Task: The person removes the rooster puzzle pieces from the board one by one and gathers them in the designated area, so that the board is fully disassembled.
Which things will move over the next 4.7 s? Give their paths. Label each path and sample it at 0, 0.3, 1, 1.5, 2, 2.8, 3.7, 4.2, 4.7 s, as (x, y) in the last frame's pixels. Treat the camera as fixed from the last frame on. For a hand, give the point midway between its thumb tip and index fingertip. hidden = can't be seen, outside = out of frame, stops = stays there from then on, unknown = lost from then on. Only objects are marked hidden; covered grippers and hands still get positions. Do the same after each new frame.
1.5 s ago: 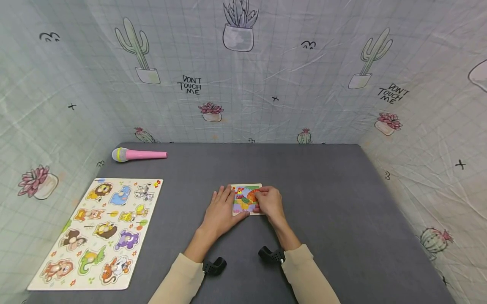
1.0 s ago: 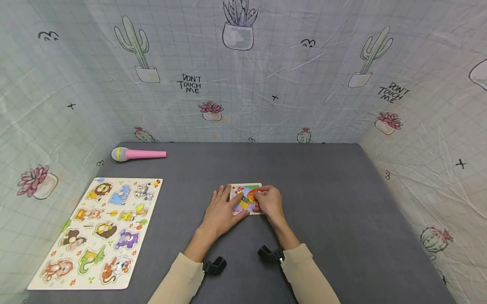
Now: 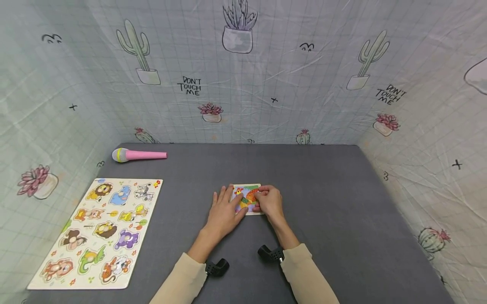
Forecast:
green and orange puzzle piece: (255, 190) (255, 190) (255, 190) (255, 190) (255, 190) (254, 189) (257, 184) (271, 172) (296, 164)
right hand: (254, 193) (255, 192) (253, 186) (253, 187) (253, 187) (253, 187) (257, 182) (272, 172) (297, 165)

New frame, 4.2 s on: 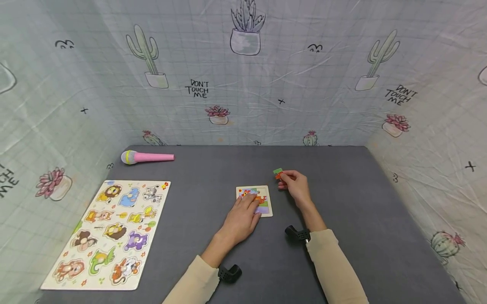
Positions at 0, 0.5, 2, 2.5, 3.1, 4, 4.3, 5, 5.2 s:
green and orange puzzle piece: (279, 174) (304, 166) (332, 165) stops
right hand: (280, 174) (305, 166) (337, 165) (340, 163) (327, 161) (290, 167) (279, 171) (258, 186) (258, 189)

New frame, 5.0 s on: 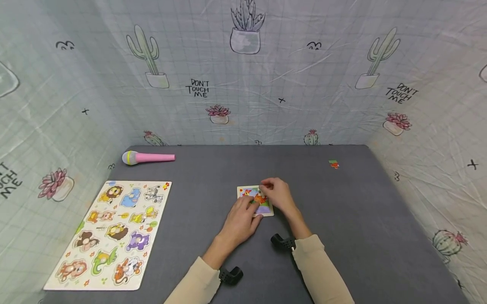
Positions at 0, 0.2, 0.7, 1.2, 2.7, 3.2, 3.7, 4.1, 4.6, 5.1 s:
light blue puzzle piece: (253, 192) (253, 192) (253, 192) (253, 192) (255, 189) (255, 189) (256, 187) (259, 182) (267, 177) (285, 168)
right hand: (259, 186) (259, 189) (259, 192) (258, 192) (255, 188) (256, 187) (258, 187) (261, 184) (268, 179) (286, 169)

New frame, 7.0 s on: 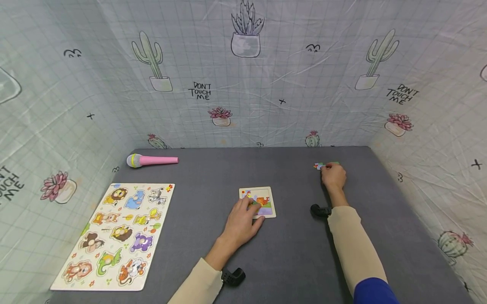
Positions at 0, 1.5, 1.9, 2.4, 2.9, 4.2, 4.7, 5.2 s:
right hand: (326, 166) (319, 163) (308, 164) (294, 165) (276, 169) (254, 188) (252, 192) (250, 193)

